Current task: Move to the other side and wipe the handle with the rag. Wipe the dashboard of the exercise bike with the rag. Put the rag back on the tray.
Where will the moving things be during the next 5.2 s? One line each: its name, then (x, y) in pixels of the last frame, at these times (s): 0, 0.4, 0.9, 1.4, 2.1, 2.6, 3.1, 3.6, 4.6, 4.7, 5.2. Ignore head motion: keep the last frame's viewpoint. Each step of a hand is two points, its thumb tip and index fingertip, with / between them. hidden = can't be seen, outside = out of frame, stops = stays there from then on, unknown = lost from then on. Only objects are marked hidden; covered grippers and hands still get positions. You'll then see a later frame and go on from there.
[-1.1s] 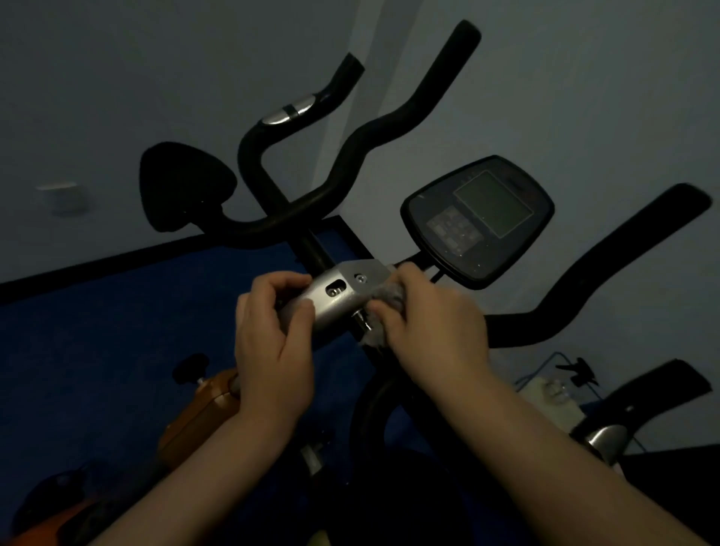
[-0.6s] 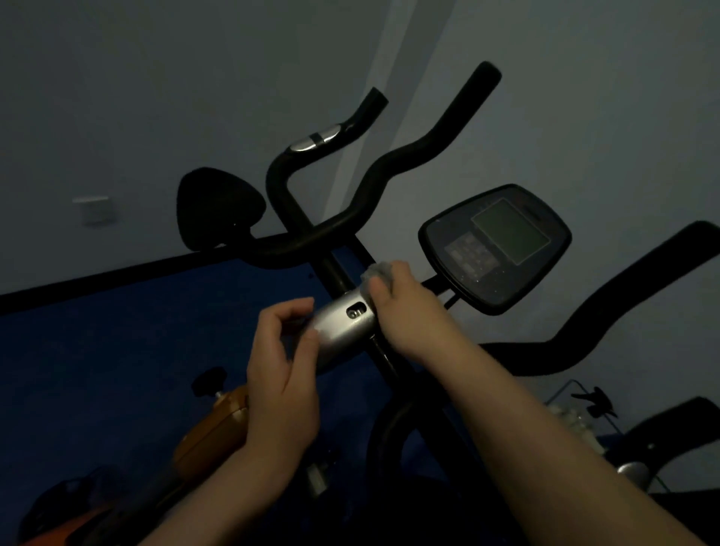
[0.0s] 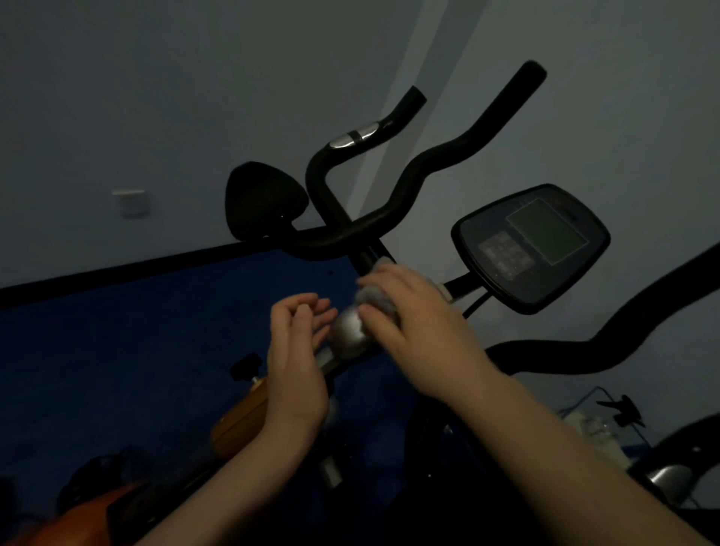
gray rag: (377, 297) (411, 306) (474, 280) (529, 258) (524, 208) (566, 251) (543, 279) (504, 209) (481, 292) (512, 318) outside
left hand: (305, 305)/(324, 300) (340, 299)/(352, 286) (429, 254)/(433, 235) (458, 283)/(448, 283) (465, 281)/(456, 278) (467, 285)/(455, 276) (467, 290)/(450, 280) (448, 272)/(442, 277) (439, 323)/(448, 283) (464, 344)/(470, 298) outside
right hand: (358, 306)/(350, 284) (423, 273)/(417, 280) (419, 277)/(411, 282) (541, 217)/(546, 219) (488, 214)/(519, 186) (524, 247)/(579, 226) (502, 283)/(556, 252) (473, 212)/(517, 186) (465, 296)/(490, 297) (493, 321)/(519, 318) outside

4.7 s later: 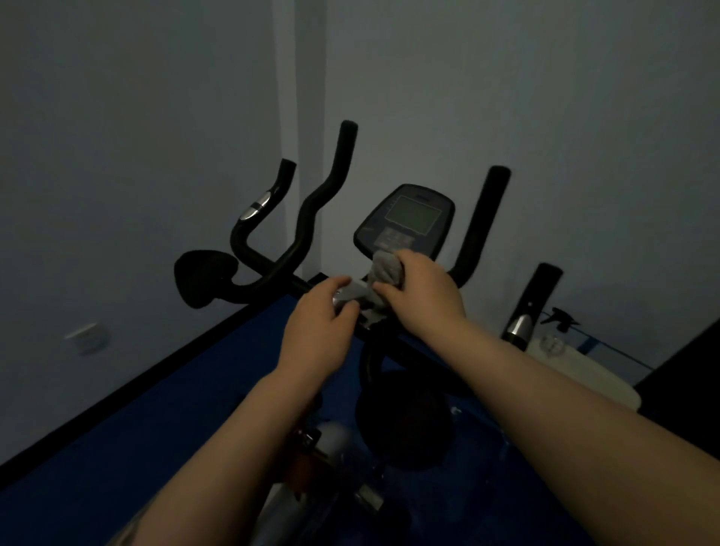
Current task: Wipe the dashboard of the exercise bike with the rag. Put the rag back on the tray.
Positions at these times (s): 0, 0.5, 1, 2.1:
gray rag: (385, 274) (705, 508) outside (632, 401)
left hand: (356, 298)/(353, 272) (631, 469)/(614, 419) (616, 519)/(593, 485) (600, 380)/(589, 375)
right hand: (373, 280)/(390, 272) (676, 489)/(704, 491) outside (628, 391)/(633, 390)

